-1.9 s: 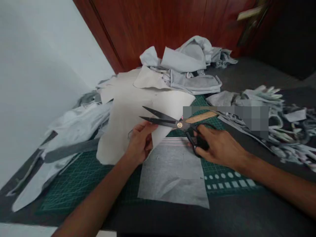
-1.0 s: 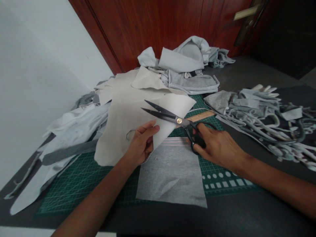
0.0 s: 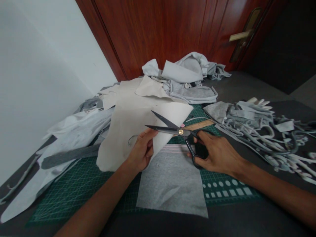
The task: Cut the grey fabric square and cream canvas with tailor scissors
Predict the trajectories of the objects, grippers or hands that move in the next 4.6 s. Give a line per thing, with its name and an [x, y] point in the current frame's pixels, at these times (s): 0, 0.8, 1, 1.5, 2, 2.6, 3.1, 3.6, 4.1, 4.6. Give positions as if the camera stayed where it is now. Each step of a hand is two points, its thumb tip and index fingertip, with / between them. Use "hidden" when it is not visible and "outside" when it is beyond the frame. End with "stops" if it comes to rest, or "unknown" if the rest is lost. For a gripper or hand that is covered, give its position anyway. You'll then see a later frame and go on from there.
large cream canvas piece: [136, 124] [137, 124] [137, 124] [138, 123] [137, 123] [135, 124] [133, 127] [130, 126] [128, 123] [130, 122]
left hand: [162, 132]/[155, 137] [158, 129]/[156, 131] [159, 130]/[156, 132] [159, 131]/[154, 133] [159, 129]/[153, 133] [162, 131]/[163, 136] [174, 145]/[172, 152] [167, 135]/[170, 135] [164, 134]/[167, 132] [167, 136]/[168, 134]
right hand: [195, 153]/[197, 145] [195, 148]/[197, 146] [195, 149]/[196, 146] [195, 151]/[195, 145] [197, 148]/[194, 145] [196, 145]/[194, 143] [194, 145]/[192, 143] [197, 151]/[195, 147] [200, 150]/[199, 145] [200, 151]/[200, 145]

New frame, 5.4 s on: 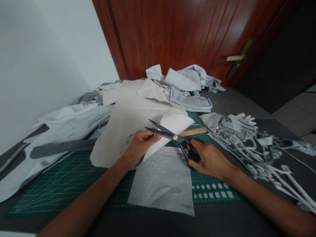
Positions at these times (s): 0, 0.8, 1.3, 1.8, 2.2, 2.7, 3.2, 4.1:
right hand: [188, 157]/[191, 153] [189, 157]/[191, 152] [190, 156]/[191, 151] [193, 156]/[192, 151] stops

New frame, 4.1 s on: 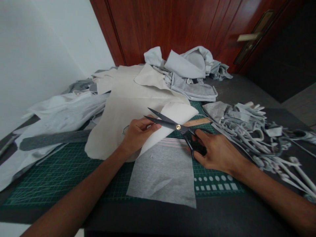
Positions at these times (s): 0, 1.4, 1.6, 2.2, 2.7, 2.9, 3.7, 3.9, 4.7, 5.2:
left hand: [161, 125]/[163, 126] [160, 125]/[162, 123] [161, 125]/[162, 124] [161, 123]/[158, 117] [161, 125]/[160, 120] [160, 125]/[159, 119] [164, 128]/[164, 123] [165, 127]/[166, 122] [162, 126]/[161, 120] [162, 127]/[160, 120]

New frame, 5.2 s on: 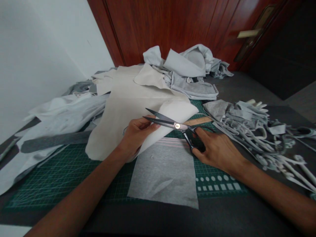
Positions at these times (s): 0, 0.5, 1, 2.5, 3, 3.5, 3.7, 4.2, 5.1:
left hand: [162, 126]/[160, 120] [163, 126]/[160, 121] [163, 126]/[161, 121] [163, 128]/[157, 137] [163, 126]/[162, 130] [161, 123]/[162, 125] [160, 124]/[162, 122] [159, 125]/[161, 121] [158, 125]/[160, 124]

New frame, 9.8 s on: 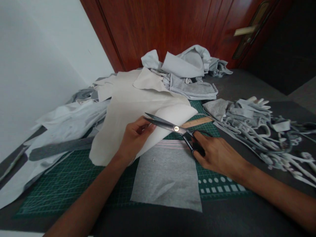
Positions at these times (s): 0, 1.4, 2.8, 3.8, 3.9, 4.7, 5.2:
black tailor scissors: [176, 128] [175, 120] [172, 121] [174, 122] [174, 123] stops
large cream canvas piece: [132, 114] [128, 118] [124, 116] stops
left hand: [156, 125]/[159, 124] [164, 137]/[165, 136] [152, 121]/[155, 119] [151, 121]/[154, 122] stops
right hand: [196, 148]/[194, 144] [193, 139]/[188, 133] [187, 137]/[184, 130] [189, 139]/[188, 131] [189, 140]/[188, 131] [189, 145]/[186, 136] [189, 145]/[187, 137]

